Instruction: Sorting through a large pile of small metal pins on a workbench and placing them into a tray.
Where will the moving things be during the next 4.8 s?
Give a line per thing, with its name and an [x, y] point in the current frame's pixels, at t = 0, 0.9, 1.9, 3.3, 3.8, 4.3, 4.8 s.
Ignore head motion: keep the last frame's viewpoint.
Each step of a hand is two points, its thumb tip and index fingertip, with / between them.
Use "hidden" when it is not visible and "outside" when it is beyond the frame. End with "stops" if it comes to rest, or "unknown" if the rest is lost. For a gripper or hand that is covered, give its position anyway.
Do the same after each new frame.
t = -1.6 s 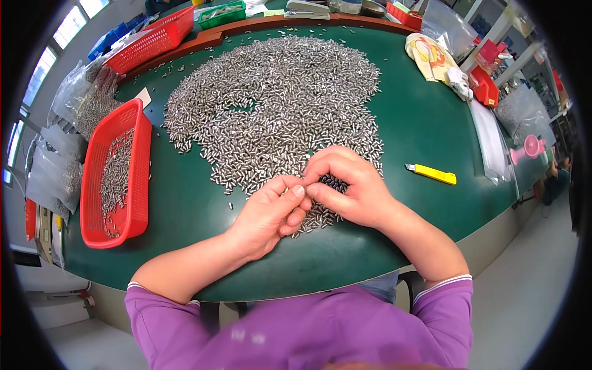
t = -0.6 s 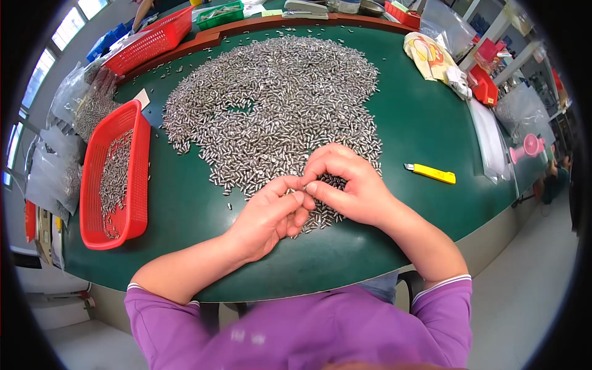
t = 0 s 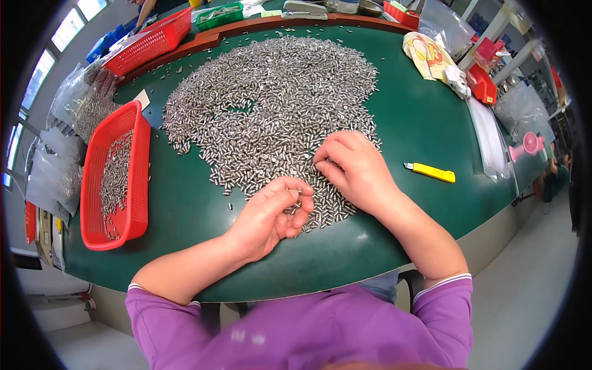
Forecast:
right hand: [321, 168]/[322, 162] [323, 172]/[317, 154] [321, 177]/[310, 154] [314, 193]/[311, 185] [325, 173]/[327, 168] [312, 193]/[298, 165] [320, 177]/[317, 172]

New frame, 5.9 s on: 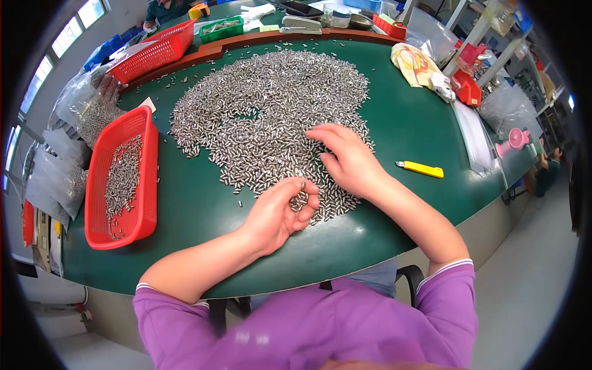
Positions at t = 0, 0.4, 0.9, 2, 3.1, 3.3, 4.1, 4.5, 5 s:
handful of small metal pins: [299, 201] [305, 203] [298, 199] [294, 195] [293, 190] [296, 201] [296, 203] [292, 198] [291, 189]
left hand: [299, 184]/[314, 189] [304, 189]/[320, 189] [299, 181]/[307, 184] [294, 178]/[304, 177] [304, 184]/[308, 185] [302, 180]/[307, 185] [303, 183]/[309, 184] [294, 182]/[303, 187] [303, 185]/[307, 183]
right hand: [329, 153]/[312, 133] [315, 141]/[294, 139] [323, 166]/[316, 159] [321, 165]/[322, 157] [313, 183]/[305, 175] [320, 168]/[311, 156] [313, 193]/[301, 171] [323, 175]/[321, 165] [314, 180]/[308, 173]

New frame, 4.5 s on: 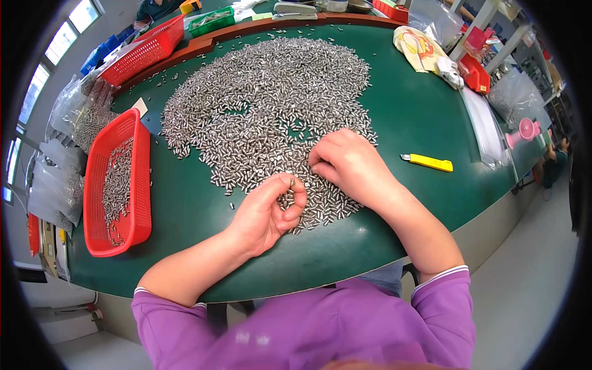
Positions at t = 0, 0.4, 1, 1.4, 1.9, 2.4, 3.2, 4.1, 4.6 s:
left hand: [287, 181]/[297, 187] [297, 185]/[301, 182] [292, 185]/[302, 181] [297, 182]/[304, 175] [288, 183]/[300, 182] [298, 184]/[302, 179] [290, 180]/[298, 183] [286, 178]/[296, 187] [292, 187]/[298, 179]
right hand: [320, 171]/[318, 160] [308, 179]/[302, 171] [316, 162]/[310, 151] [310, 177]/[291, 148] [320, 165]/[317, 156] [308, 172]/[308, 166] [327, 159]/[322, 150] [320, 166]/[318, 159] [303, 181]/[300, 175]

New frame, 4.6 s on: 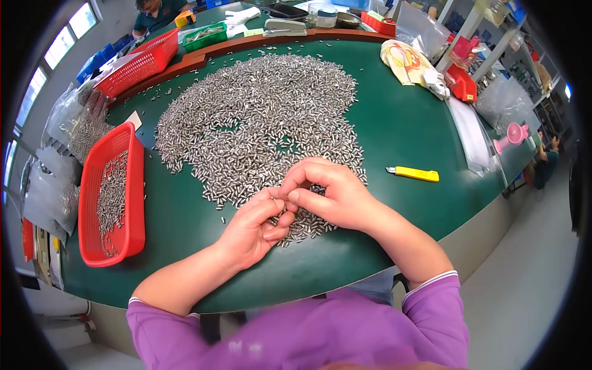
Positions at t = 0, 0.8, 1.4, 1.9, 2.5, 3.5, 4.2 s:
right hand: [291, 196]/[288, 190] [301, 188]/[292, 172] [311, 182]/[295, 164] [299, 191]/[299, 183] [300, 188]/[291, 173] [306, 183]/[304, 176] [298, 190]/[292, 184]

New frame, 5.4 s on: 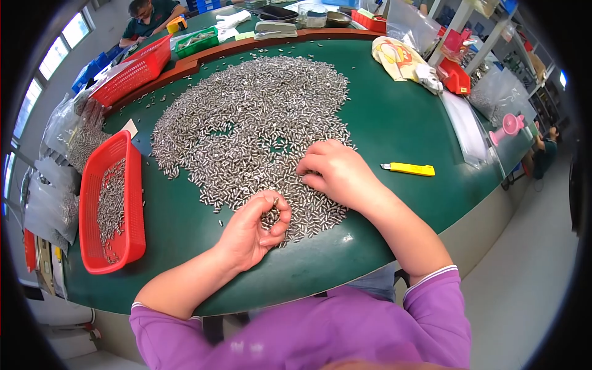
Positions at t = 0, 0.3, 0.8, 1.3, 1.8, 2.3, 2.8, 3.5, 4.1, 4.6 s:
left hand: [273, 200]/[279, 203] [280, 207]/[283, 204] [280, 200]/[286, 193] [268, 198]/[281, 198] [277, 197]/[283, 204] [277, 196]/[283, 200] [273, 202]/[286, 207] [275, 201]/[284, 205] [270, 195]/[278, 202] [266, 191]/[277, 204]
right hand: [309, 181]/[304, 170] [303, 173]/[303, 168] [289, 199]/[284, 193] [309, 182]/[302, 170] [293, 178]/[297, 172] [291, 191]/[280, 177] [299, 183]/[298, 177] [296, 183]/[294, 176] [304, 188]/[299, 179] [301, 187]/[300, 181]

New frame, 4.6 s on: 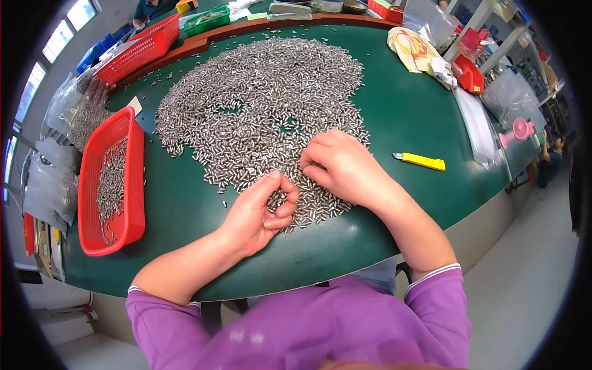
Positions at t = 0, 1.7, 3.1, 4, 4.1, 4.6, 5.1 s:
left hand: [275, 173]/[286, 186] [281, 175]/[290, 178] [282, 182]/[297, 181] [286, 180]/[293, 185] stops
right hand: [311, 171]/[310, 164] [308, 169]/[298, 152] [306, 162]/[305, 154] [316, 160]/[310, 143] [319, 165]/[316, 149] [306, 174]/[303, 168] [312, 168]/[308, 160]

